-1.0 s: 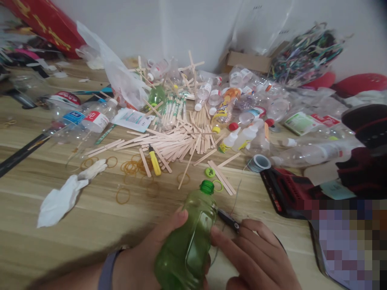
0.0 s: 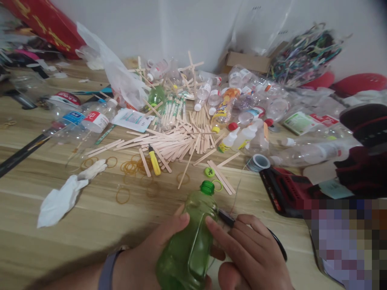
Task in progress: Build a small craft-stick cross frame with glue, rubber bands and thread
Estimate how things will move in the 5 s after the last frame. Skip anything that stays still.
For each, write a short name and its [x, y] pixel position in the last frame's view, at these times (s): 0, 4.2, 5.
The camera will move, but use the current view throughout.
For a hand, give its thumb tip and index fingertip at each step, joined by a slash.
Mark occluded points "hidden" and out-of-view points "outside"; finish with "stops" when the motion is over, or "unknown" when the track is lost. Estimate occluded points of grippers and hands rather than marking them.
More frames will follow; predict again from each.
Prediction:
green plastic bottle: [188, 240] [189, 246] outside
left hand: [186, 213]/[207, 257] [187, 213]/[213, 258] [209, 268]/[240, 276]
right hand: [218, 276]/[207, 222] [224, 276]/[211, 231] [267, 275]/[244, 285]

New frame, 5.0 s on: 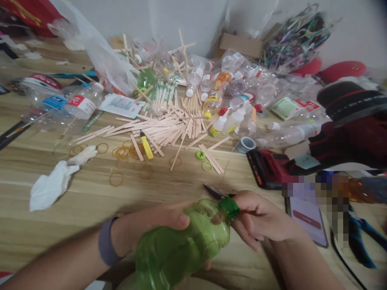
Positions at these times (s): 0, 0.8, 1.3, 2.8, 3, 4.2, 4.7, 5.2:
green plastic bottle: [183, 243] [184, 252] [179, 251] [161, 277] [160, 262] [185, 280] [186, 271] [144, 190]
thin thread: [226, 168] [224, 182] [224, 182] hidden hidden hidden hidden [245, 183]
left hand: [194, 220]/[220, 224] [197, 228]/[222, 236] [189, 235]/[215, 240] [170, 257]/[201, 250] [162, 234]/[190, 223] [189, 251]/[221, 261] [188, 277]/[209, 230] [148, 204]/[141, 168]
right hand: [242, 221]/[225, 236] [235, 257]/[233, 261] [239, 270]/[235, 264] unknown

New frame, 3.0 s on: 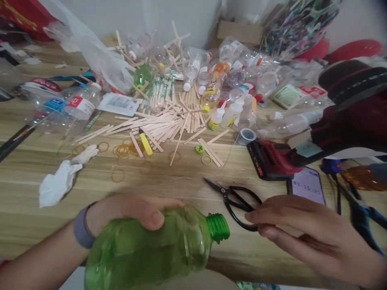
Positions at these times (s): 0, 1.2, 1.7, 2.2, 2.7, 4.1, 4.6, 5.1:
green plastic bottle: [154, 248] [176, 263] [178, 256] [139, 183] [132, 178] [132, 172] [132, 172] [176, 219]
thin thread: hidden hidden hidden [238, 171] [160, 185] [195, 217] hidden hidden
left hand: [157, 223]/[186, 213] [180, 236]/[214, 247] [179, 260]/[204, 219] [144, 196]/[136, 162] [144, 187]/[120, 154] [180, 212]/[189, 212] unknown
right hand: [258, 223]/[243, 218] [245, 255]/[239, 265] [256, 230]/[242, 236] [337, 171]/[344, 177] [239, 187]/[239, 191] [201, 174]/[204, 187] [147, 191]/[134, 132] [175, 248]/[165, 191]

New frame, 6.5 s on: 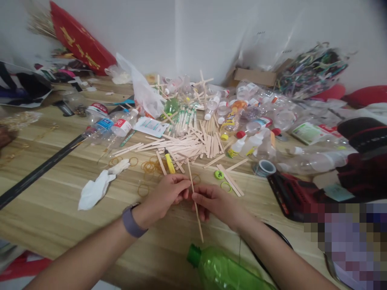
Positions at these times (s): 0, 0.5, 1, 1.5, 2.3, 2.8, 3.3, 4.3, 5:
long thin wooden stick: [195, 201] [194, 204] [193, 205] [192, 211] [194, 226] [191, 222] [188, 222] [186, 221] [186, 218]
thin thread: [240, 246] [240, 242] [186, 238] [177, 221] [231, 229] [231, 221] [242, 213] [195, 199] [187, 197]
gray thread spool: [265, 168] [265, 168] [265, 168] [265, 168] [265, 168] [265, 168] [256, 173] [241, 174] [241, 174]
left hand: [194, 180]/[189, 192] [197, 186]/[190, 198] [190, 207]/[190, 212] [182, 187]/[182, 197] [198, 204]/[193, 217] [193, 197]/[190, 210] [192, 196]/[188, 208] [191, 196]/[189, 208] [180, 196]/[181, 201]
right hand: [187, 196]/[192, 204] [193, 184]/[197, 190] [202, 187]/[207, 195] [203, 196]/[207, 203] [212, 201]/[205, 197] [251, 205]/[241, 204] [250, 207]/[245, 212] [202, 199]/[198, 197] [195, 190]/[193, 193]

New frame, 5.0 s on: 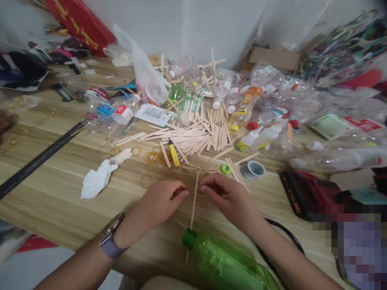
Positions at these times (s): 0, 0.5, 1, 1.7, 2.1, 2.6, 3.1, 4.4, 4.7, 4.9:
left hand: [186, 191]/[186, 196] [195, 190]/[194, 200] [191, 194]/[193, 197] [186, 189]/[190, 187] [189, 199]/[200, 194] [189, 190]/[195, 191] [188, 196]/[187, 204] [192, 195]/[198, 198] [192, 196]/[197, 199] [190, 191]/[197, 192]
right hand: [203, 187]/[200, 190] [198, 198]/[196, 203] [202, 190]/[198, 192] [204, 192]/[200, 194] [207, 192]/[202, 197] [200, 195]/[195, 195] [197, 200]/[193, 199] [196, 203]/[191, 207] stops

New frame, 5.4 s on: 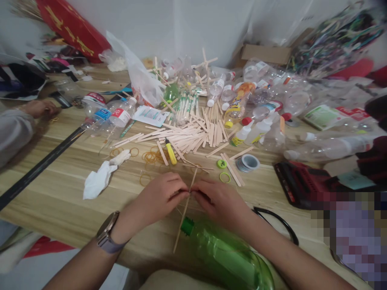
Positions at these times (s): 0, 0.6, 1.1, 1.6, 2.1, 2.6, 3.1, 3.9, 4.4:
thin thread: [190, 192] [188, 195] [188, 191] [189, 188] [189, 189] [188, 199] [186, 195] stops
left hand: [187, 191]/[187, 197] [183, 191]/[186, 194] [187, 193]/[186, 198] [185, 186]/[182, 192] [183, 187]/[183, 194] [183, 199]/[181, 205] [186, 200]/[189, 204] [183, 199]/[183, 204] [182, 199]/[183, 205]
right hand: [194, 193]/[189, 196] [197, 194]/[189, 198] [193, 193]/[189, 195] [196, 188]/[195, 194] [195, 187]/[195, 192] [194, 202]/[193, 208] [190, 197]/[189, 201] [190, 198]/[190, 202] [193, 196]/[191, 201]

